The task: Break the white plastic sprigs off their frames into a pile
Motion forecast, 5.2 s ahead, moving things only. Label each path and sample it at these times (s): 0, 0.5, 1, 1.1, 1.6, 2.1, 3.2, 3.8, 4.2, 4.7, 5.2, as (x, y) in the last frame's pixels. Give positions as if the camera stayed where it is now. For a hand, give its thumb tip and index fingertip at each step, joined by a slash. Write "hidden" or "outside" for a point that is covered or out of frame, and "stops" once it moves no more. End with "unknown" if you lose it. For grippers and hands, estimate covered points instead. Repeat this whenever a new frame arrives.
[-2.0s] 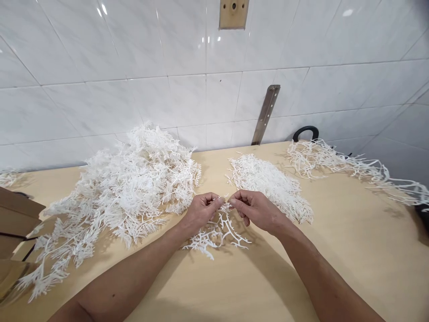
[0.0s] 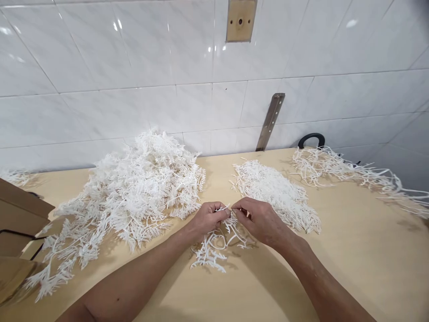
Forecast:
left hand: (237, 213)/(225, 218) (235, 210)/(225, 218) (232, 205)/(224, 214) (232, 205)/(226, 214) (233, 206)/(226, 215) (232, 208)/(220, 217) (231, 207)/(224, 217) (234, 211)/(229, 220) (233, 209)/(223, 219) (229, 207)/(221, 217) (227, 202)/(222, 212)
right hand: (239, 211)/(232, 213) (265, 190)/(264, 193) (234, 205)/(232, 205) (234, 206)/(231, 206) (234, 205)/(231, 207) (235, 205)/(232, 210) (233, 207)/(232, 210) (236, 210)/(233, 214) (235, 208)/(232, 214) (260, 191)/(260, 193) (229, 208)/(226, 207)

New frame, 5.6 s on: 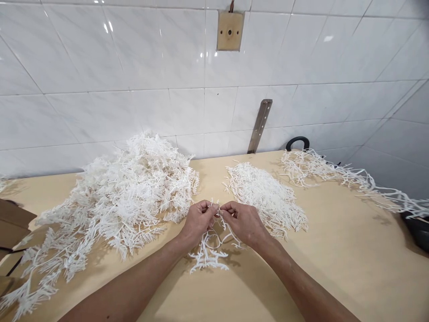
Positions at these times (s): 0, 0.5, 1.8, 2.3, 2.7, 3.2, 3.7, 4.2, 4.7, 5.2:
right hand: (224, 211)/(220, 214) (221, 210)/(221, 217) (223, 214)/(223, 220) (248, 195)/(249, 199) (225, 210)/(222, 212) (227, 217)/(227, 223) (228, 219)/(228, 226) (240, 202)/(241, 206) (222, 211)/(222, 210) (225, 214)/(223, 216)

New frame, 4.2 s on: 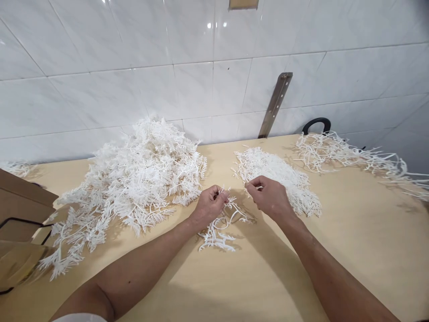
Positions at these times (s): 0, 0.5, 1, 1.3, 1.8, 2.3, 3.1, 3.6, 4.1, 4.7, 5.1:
white plastic branched frame, nearly stripped: (222, 224) (219, 223) (219, 222) (220, 225) (227, 221) (230, 213) (231, 202) (227, 196) (224, 192) (250, 186) (377, 138)
left hand: (231, 191)/(226, 201) (230, 187)/(226, 198) (229, 187)/(224, 197) (230, 189)/(225, 198) (228, 184)/(224, 194) (220, 181)/(221, 188) (215, 177)/(225, 181) (230, 187)/(226, 188) (222, 182)/(229, 182) (211, 173)/(223, 182) (228, 186)/(231, 192)
right hand: (249, 186)/(249, 190) (230, 195)/(230, 193) (233, 197)/(230, 199) (233, 197)/(233, 203) (252, 179)/(254, 182) (238, 197)/(235, 201) (245, 179)/(247, 186) (238, 183)/(235, 188) (219, 203)/(219, 184) (257, 177)/(251, 185) (309, 153)/(281, 154)

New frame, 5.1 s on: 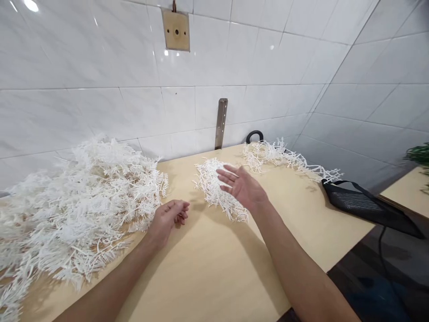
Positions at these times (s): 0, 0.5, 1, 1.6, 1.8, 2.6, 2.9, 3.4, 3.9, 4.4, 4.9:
white plastic frame full of sprigs: hidden hidden (150, 182) (157, 197) (157, 188) (146, 184) (154, 190) (155, 204) (172, 191) (204, 164) (220, 150)
left hand: (184, 203)/(189, 208) (166, 207)/(169, 199) (149, 186)/(152, 180) (167, 202)/(172, 197) (148, 187)/(151, 179) (144, 167)/(145, 164) (164, 175)/(166, 174) (181, 216)/(186, 221) (159, 213)/(158, 199) (139, 209)/(136, 200) (134, 215)/(139, 197)
right hand: (241, 165)/(226, 167) (187, 210)/(187, 206) (188, 210)/(188, 207) (175, 201)/(170, 199) (167, 207)/(166, 193) (198, 193)/(193, 195) unknown

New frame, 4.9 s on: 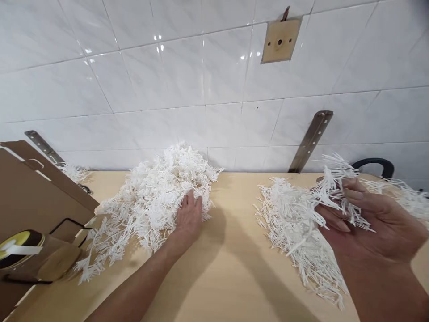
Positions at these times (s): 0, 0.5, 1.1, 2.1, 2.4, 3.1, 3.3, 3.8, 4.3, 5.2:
white plastic frame full of sprigs: (328, 195) (327, 204) (268, 215) (238, 266) (237, 259) stops
left hand: (195, 216)/(201, 201) (213, 213)/(214, 209) (237, 203)/(243, 212) (242, 247)/(243, 242) (238, 228)/(232, 232) (243, 229)/(252, 225) (240, 218)/(242, 219) (251, 225)/(247, 225) (243, 221)/(235, 221) (241, 219)/(240, 222)
right hand: (345, 197)/(349, 191) (342, 198)/(346, 196) (274, 196)/(270, 193) (261, 229)/(261, 229) (257, 233)/(257, 235) (259, 230)/(257, 232) (258, 232)/(256, 233) (260, 235)/(258, 235) (263, 240)/(263, 241) (249, 228)/(248, 226)

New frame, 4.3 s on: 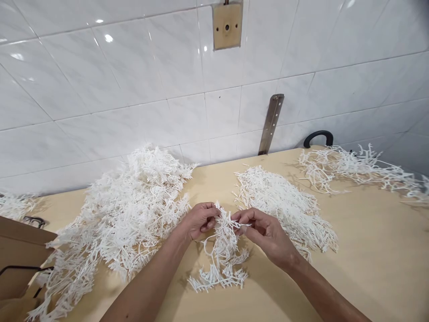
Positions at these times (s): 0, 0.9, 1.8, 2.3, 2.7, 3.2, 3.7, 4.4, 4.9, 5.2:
white plastic frame full of sprigs: (223, 250) (223, 252) (226, 251) (226, 250) (228, 251) (222, 242) (222, 243) stops
left hand: (222, 213)/(215, 215) (221, 211)/(220, 215) (222, 211)/(223, 213) (223, 208)/(223, 214) (223, 207)/(221, 211) (214, 200)/(211, 206) (212, 201)/(209, 207) (219, 210)/(224, 208) (216, 209)/(221, 205) (220, 211)/(225, 208)
right hand: (242, 227)/(242, 228) (228, 218)/(228, 217) (228, 209)/(230, 216) (224, 212)/(227, 215) (225, 214)/(222, 213) (231, 209)/(228, 215) (228, 214)/(225, 213) (233, 207)/(227, 212) (232, 207)/(231, 215) (232, 206)/(230, 215)

